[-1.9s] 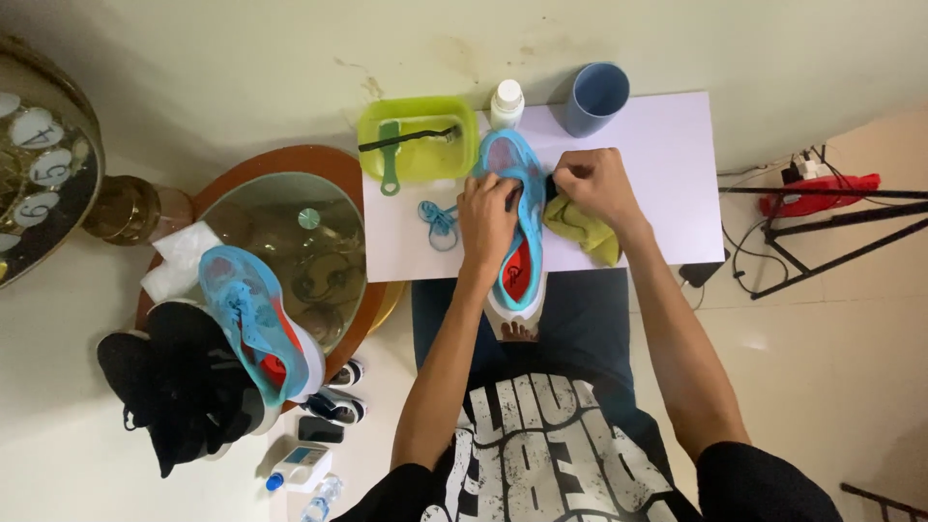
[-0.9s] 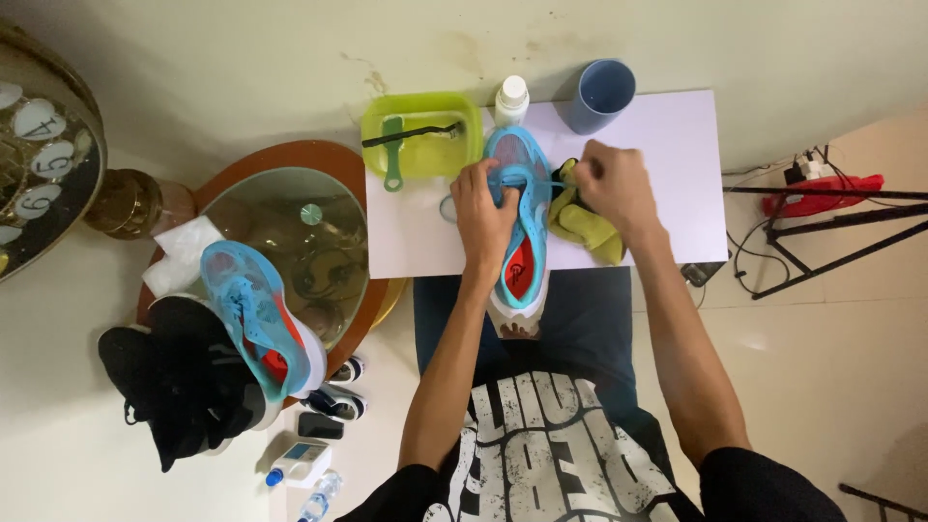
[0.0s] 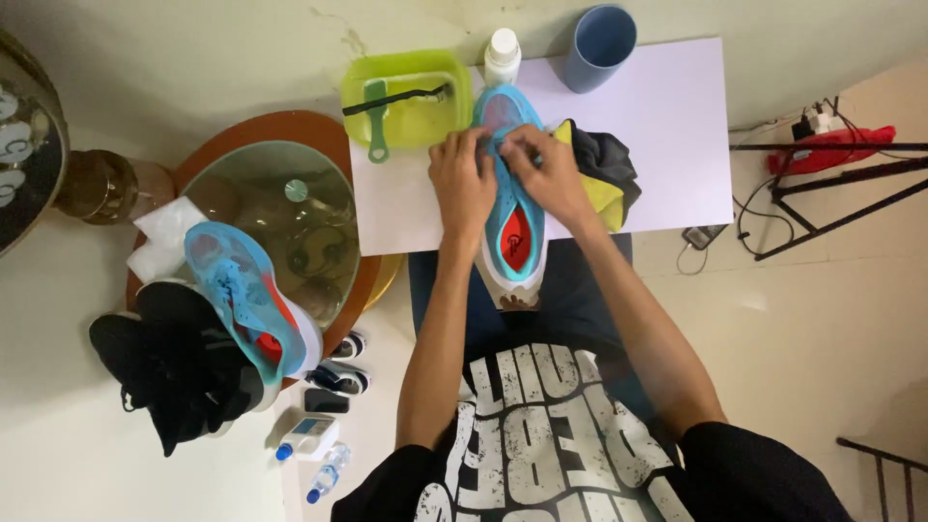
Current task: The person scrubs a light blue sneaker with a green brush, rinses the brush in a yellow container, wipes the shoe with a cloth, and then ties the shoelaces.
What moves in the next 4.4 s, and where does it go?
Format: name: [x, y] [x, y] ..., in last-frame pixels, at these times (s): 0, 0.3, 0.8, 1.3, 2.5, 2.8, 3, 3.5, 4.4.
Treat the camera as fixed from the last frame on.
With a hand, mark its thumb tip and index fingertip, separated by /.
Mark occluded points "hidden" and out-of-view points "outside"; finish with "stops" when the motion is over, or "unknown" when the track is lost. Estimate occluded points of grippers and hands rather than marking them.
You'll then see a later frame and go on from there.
light blue shoelace: [497, 142] [494, 150] [483, 133] [493, 83] [477, 121] [466, 157] [462, 137] [487, 173] [455, 143]
left hand: [485, 155]/[486, 136] [482, 163]/[480, 140] [503, 124]/[505, 97] [479, 117]/[482, 97] [455, 109]/[484, 104] [437, 102]/[450, 75] [507, 171]/[508, 153] [550, 255]/[567, 255] [471, 158]/[465, 143]
right hand: [503, 141]/[500, 142] [494, 168]/[494, 139] [499, 143]/[498, 153] [500, 86]/[489, 111] [491, 153]/[481, 111] [469, 205]/[468, 212] [490, 134]/[498, 170] [478, 130]/[508, 187] [486, 150]/[470, 124]

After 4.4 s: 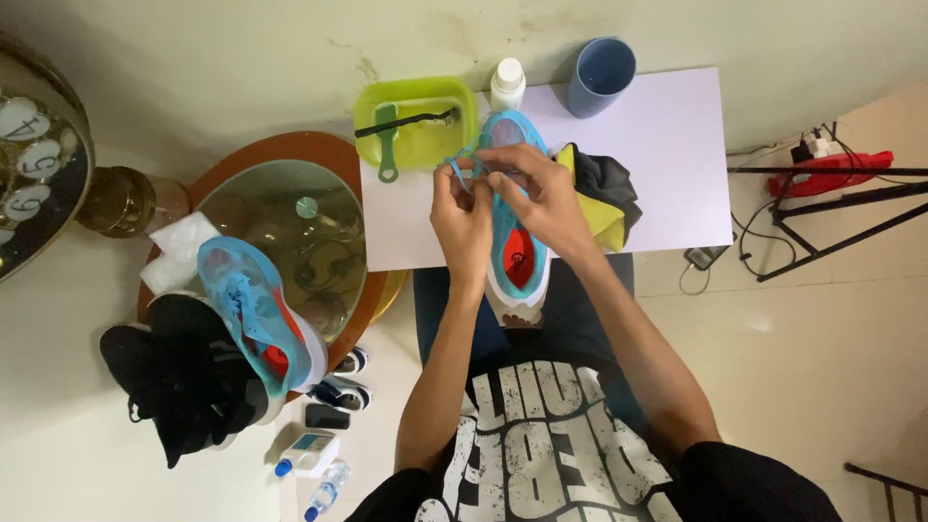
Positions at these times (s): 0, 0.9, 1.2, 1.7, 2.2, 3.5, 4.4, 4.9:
light blue shoelace: [463, 167] [463, 162] [465, 165] [462, 168] [464, 162] [462, 165] [510, 169] [523, 150]
left hand: [478, 180]/[473, 166] [484, 180]/[484, 149] [494, 182]/[511, 178] [509, 177]/[506, 174] [495, 177]/[490, 172] [494, 175]/[499, 167] [508, 176]/[505, 139] [542, 172]/[522, 122]
right hand: [492, 174]/[478, 150] [518, 165]/[522, 111] [513, 166]/[531, 104] [513, 187]/[551, 101] [505, 157]/[488, 164] [492, 158]/[474, 172] [541, 167]/[533, 180] [557, 107]/[537, 124]

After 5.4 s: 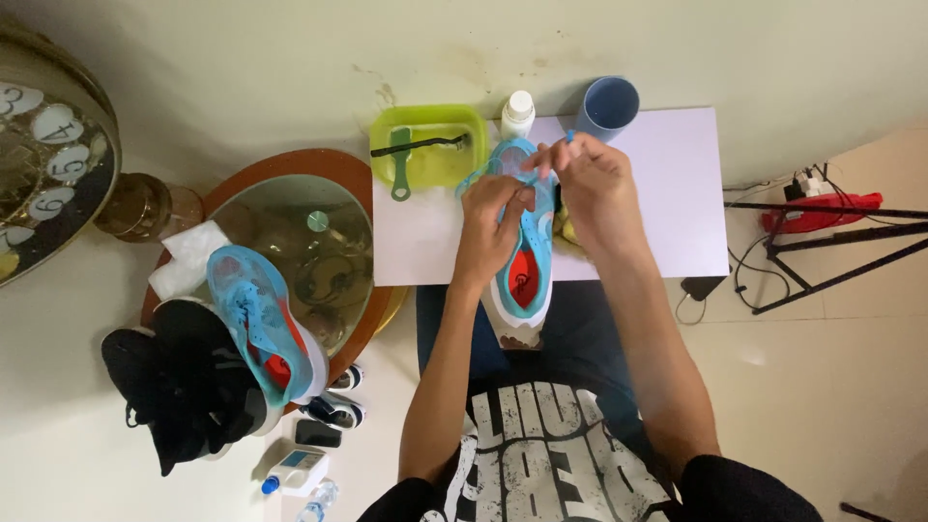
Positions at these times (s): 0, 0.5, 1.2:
right hand: [567, 149]/[561, 172] [540, 184]/[532, 195] [549, 166]/[537, 182]

